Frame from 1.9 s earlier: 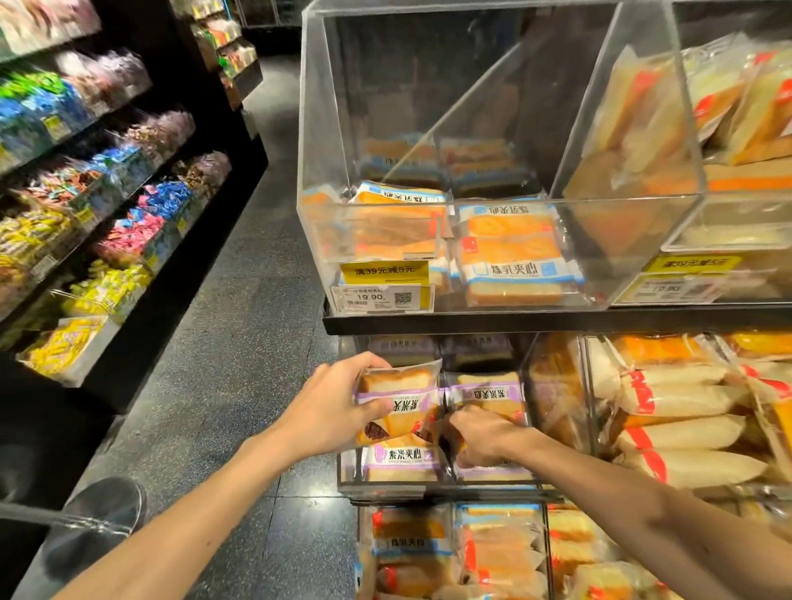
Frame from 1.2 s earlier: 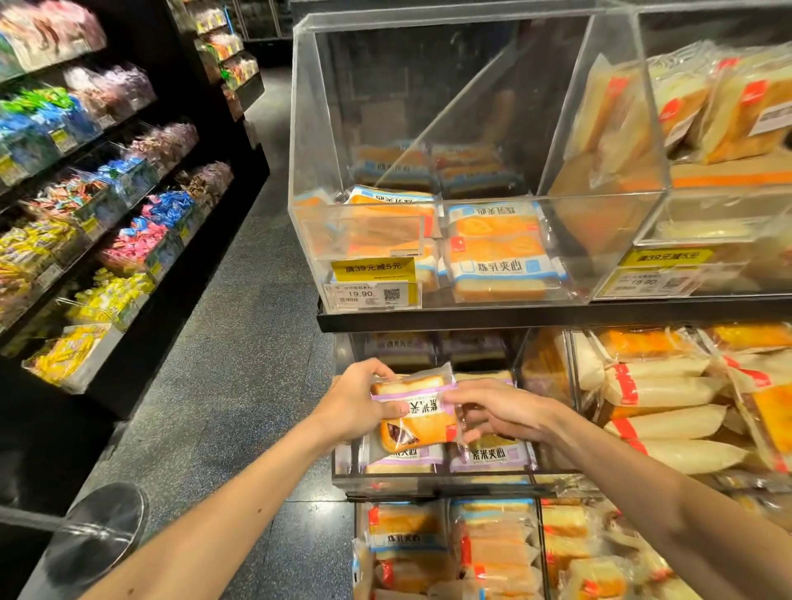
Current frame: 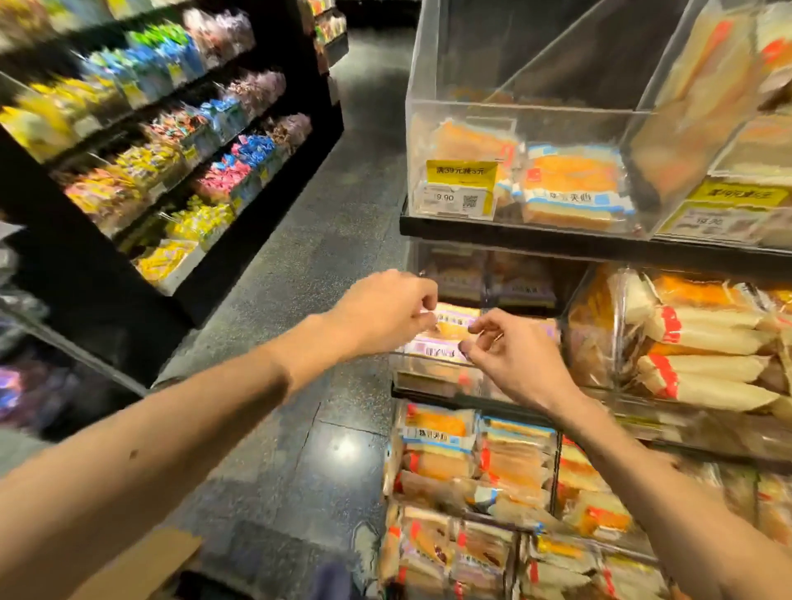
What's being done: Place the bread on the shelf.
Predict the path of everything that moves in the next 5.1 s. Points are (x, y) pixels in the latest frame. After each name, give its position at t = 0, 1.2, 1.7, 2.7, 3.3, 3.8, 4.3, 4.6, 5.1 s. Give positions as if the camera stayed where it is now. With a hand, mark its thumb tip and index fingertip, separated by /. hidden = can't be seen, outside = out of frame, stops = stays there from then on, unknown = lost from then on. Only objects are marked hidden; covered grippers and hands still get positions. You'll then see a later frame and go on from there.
purple-label sandwich bread pack: hidden hidden outside outside outside outside outside (532, 497) (498, 343)
purple-label sandwich bread pack: hidden outside outside outside outside outside outside (522, 559) (524, 415)
purple-label sandwich bread pack: hidden hidden hidden hidden outside outside outside (617, 508) (566, 345)
left hand: (435, 315)/(429, 309) outside outside outside outside outside outside (456, 518)/(517, 454) (513, 386)/(488, 345)
right hand: (458, 345)/(467, 336) outside outside outside outside outside outside/(412, 572) outside/(527, 523) (531, 388)/(519, 356)

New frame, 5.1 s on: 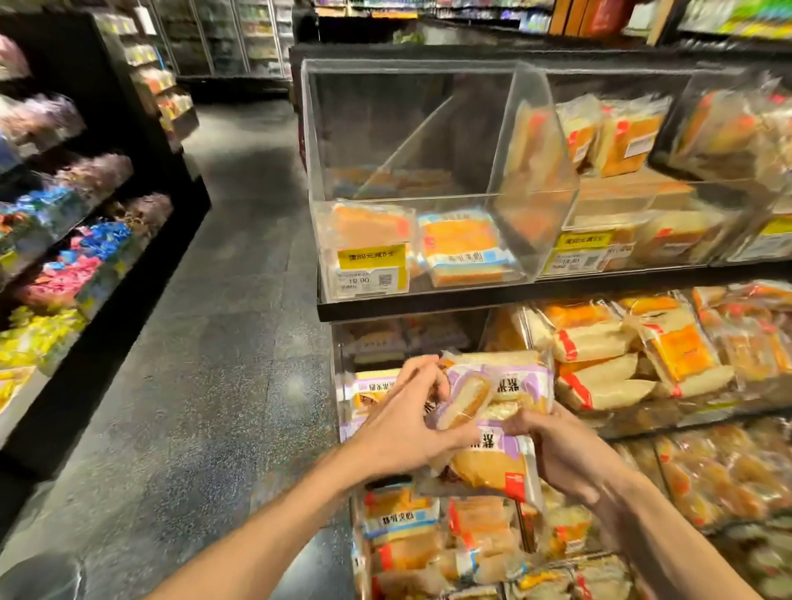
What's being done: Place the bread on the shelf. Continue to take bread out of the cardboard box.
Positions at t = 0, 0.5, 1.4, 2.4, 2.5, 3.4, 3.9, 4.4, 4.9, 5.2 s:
purple-label sandwich bread pack: (462, 402) (402, 375) (380, 370) stops
purple-label sandwich bread pack: (493, 458) (506, 419) (495, 411) (462, 363) (463, 368) hidden hidden (461, 353) stops
purple-label sandwich bread pack: (514, 384) (542, 356) (529, 354) (549, 363) (550, 364) (516, 364) (472, 382) (473, 413) (464, 417) (464, 417)
purple-label sandwich bread pack: hidden hidden hidden (533, 413) (533, 414) (500, 416) (547, 360) (546, 367) (515, 368) (464, 375)
left hand: (483, 437)/(448, 403) (405, 394)/(415, 351) (432, 355)/(441, 344) (444, 381)/(445, 337) (430, 380)/(448, 337) (520, 405)/(522, 335) (456, 401)/(458, 361) (479, 419)/(487, 393) (482, 357)/(475, 354) (449, 391)/(440, 354)
right hand: (496, 433)/(476, 404) (532, 394)/(517, 377) (518, 388)/(508, 370) (559, 356)/(537, 359) (560, 357)/(535, 363) (520, 345)/(493, 361) (558, 351)/(547, 328) (557, 357)/(544, 335) (524, 357)/(520, 337) (465, 369)/(480, 367)

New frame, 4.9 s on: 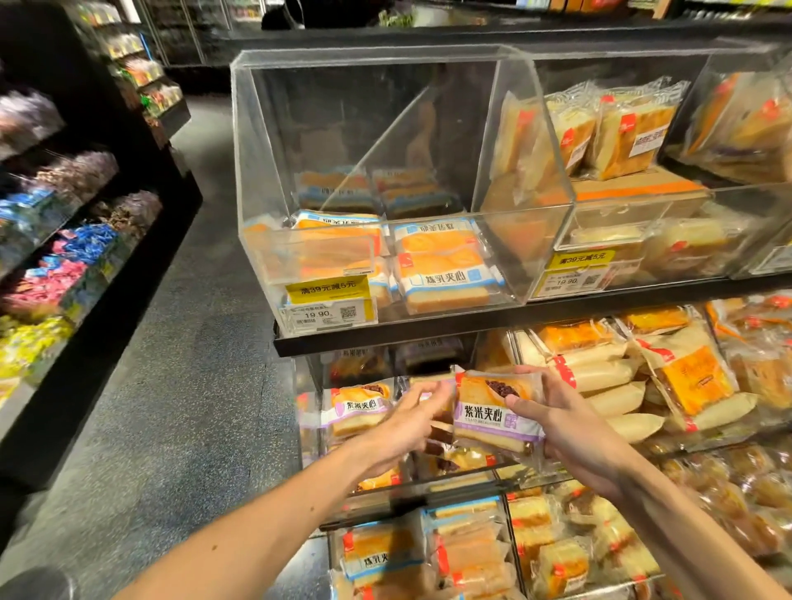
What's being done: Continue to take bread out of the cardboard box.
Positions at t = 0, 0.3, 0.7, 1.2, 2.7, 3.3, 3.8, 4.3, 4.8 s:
purple-label sandwich bread pack: (497, 411) (443, 416) (370, 389) (363, 392) hidden hidden hidden hidden hidden
left hand: (461, 395)/(455, 388) (423, 438)/(413, 392) (340, 413)/(342, 386) (329, 424)/(331, 399) outside outside outside outside outside
right hand: (507, 399)/(504, 373) (441, 410)/(460, 403) (378, 412)/(405, 371) (372, 406)/(381, 375) outside outside outside outside outside

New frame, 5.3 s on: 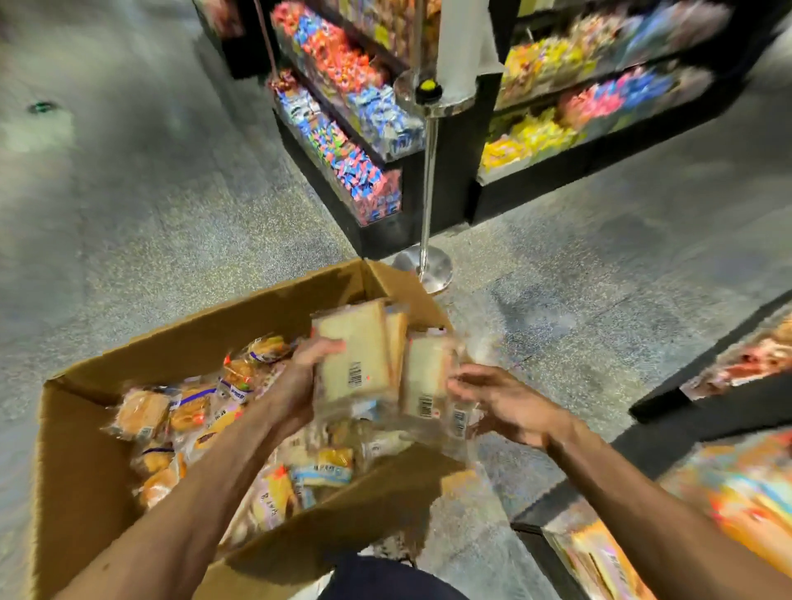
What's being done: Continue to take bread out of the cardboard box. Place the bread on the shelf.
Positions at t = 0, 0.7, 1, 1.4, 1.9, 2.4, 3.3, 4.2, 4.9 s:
blue-label sandwich bread pack: (353, 353) outside outside outside hidden outside outside stops
blue-label sandwich bread pack: (429, 377) outside outside outside hidden hidden hidden hidden outside
round bun in orange-striped wrapper: (452, 433) outside outside outside hidden hidden hidden hidden hidden
left hand: (347, 349)/(359, 343) outside outside outside unknown
right hand: (447, 386)/(439, 382) outside outside unknown

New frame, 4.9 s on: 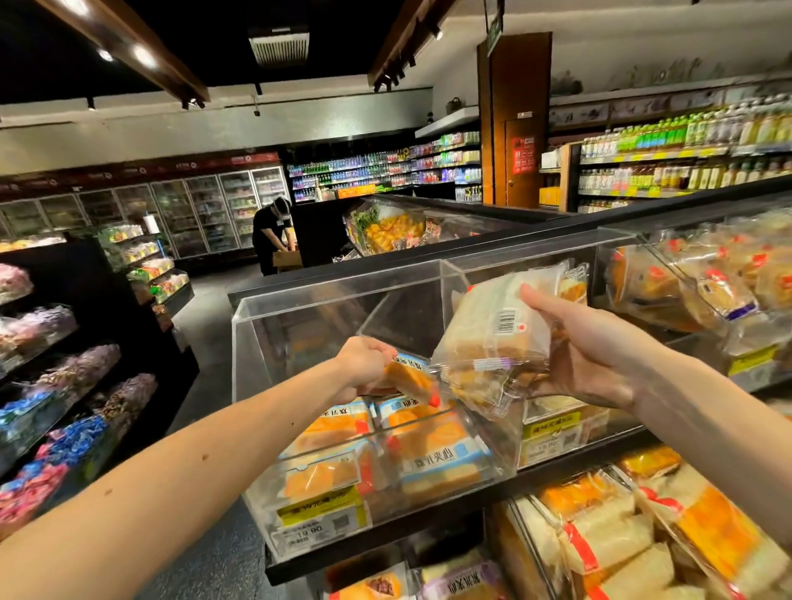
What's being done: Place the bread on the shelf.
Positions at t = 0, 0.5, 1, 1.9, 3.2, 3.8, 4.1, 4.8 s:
blue-label sandwich bread pack: (408, 375) (422, 400) (421, 405) (419, 414) (419, 414) (419, 414) (419, 414) hidden
purple-label sandwich bread pack: (495, 324) (502, 338) (527, 360) outside (358, 599) stops
round bun in orange-striped wrapper: (483, 387) (508, 398) (530, 447) outside outside outside outside outside
left hand: (386, 359)/(397, 364) (414, 424)/(399, 395) (527, 396)/(526, 332) outside outside outside outside outside
right hand: (517, 296)/(497, 313) (527, 307)/(507, 323) (546, 331)/(511, 350) outside (456, 585)/outside outside outside outside

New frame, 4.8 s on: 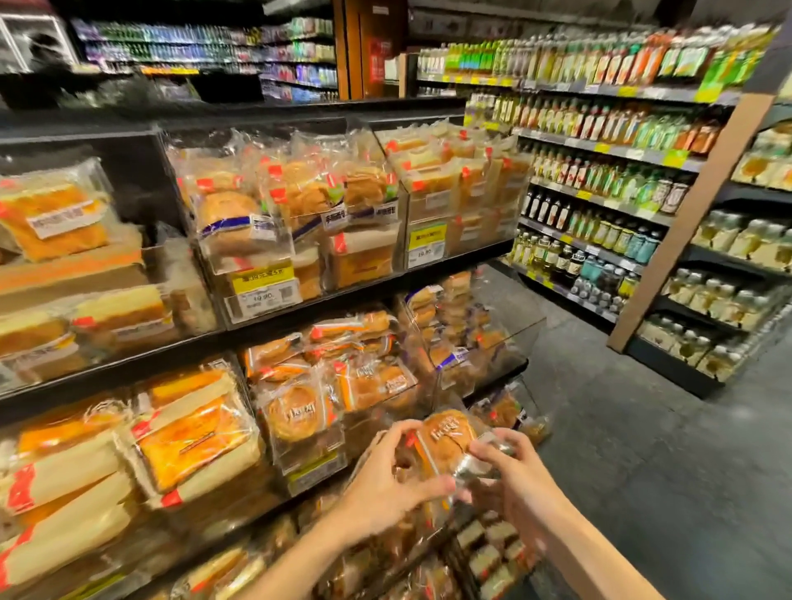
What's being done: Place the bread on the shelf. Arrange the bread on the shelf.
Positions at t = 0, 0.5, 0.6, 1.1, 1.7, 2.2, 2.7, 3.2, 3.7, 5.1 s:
round bun in orange-striped wrapper: (445, 445) (408, 340) (404, 345) (406, 352) (401, 382) hidden hidden hidden hidden hidden
left hand: (461, 487)/(430, 426) (407, 363)/(391, 328) (398, 367)/(381, 334) (400, 376)/(384, 346) (53, 561)/outside unknown
right hand: (464, 454)/(479, 441) (416, 355)/(424, 329) (410, 363)/(411, 334) (410, 367)/(411, 348) (165, 569)/(150, 517) unknown

